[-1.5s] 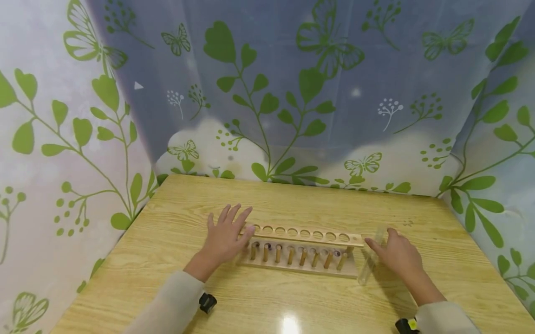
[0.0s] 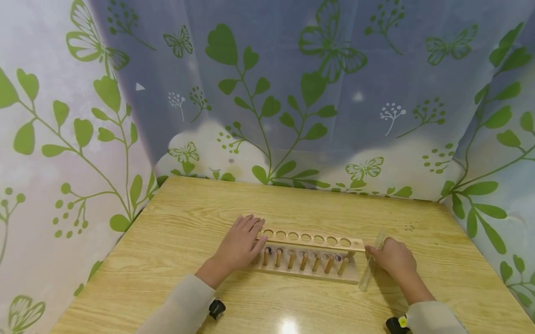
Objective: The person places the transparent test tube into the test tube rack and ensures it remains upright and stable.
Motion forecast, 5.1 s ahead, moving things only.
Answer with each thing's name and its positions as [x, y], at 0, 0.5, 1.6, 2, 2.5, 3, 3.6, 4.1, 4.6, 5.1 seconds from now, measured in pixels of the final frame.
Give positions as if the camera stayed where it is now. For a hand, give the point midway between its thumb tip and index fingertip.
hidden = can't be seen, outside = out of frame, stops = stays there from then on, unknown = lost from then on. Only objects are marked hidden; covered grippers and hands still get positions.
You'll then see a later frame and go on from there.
transparent test tube: [373, 262] [375, 261] [377, 253] [377, 245] [376, 235] [376, 229] [379, 225] [383, 220] [384, 217] [386, 215]
right hand: [370, 245] [369, 245] [370, 230] [371, 223] [371, 216] [372, 215] [378, 212] [382, 212] [384, 210] [385, 208]

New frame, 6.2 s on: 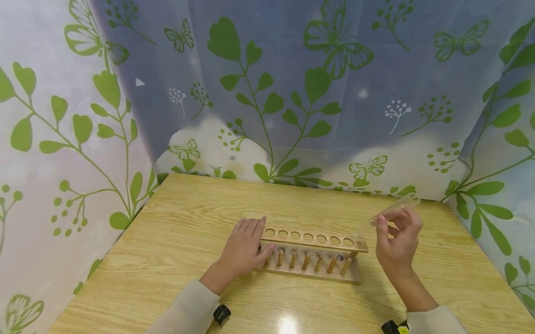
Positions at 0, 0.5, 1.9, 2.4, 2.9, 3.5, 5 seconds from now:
transparent test tube: [385, 215] [381, 215] [373, 211] [372, 212] [370, 213] [368, 215] [366, 221]
right hand: [384, 208] [380, 208] [373, 204] [372, 205] [369, 206] [366, 208] [366, 212]

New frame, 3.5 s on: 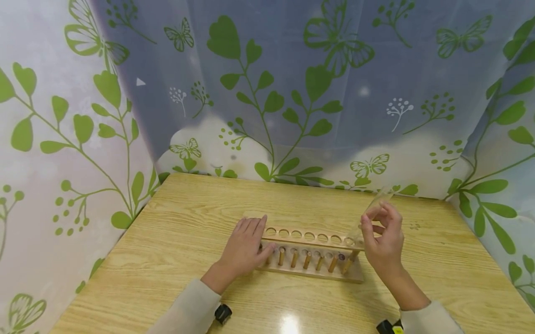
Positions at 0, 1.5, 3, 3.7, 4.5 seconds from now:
transparent test tube: [369, 214] [367, 220] [359, 229] [355, 234] [355, 236]
right hand: [368, 207] [368, 211] [359, 217] [356, 220] [354, 222]

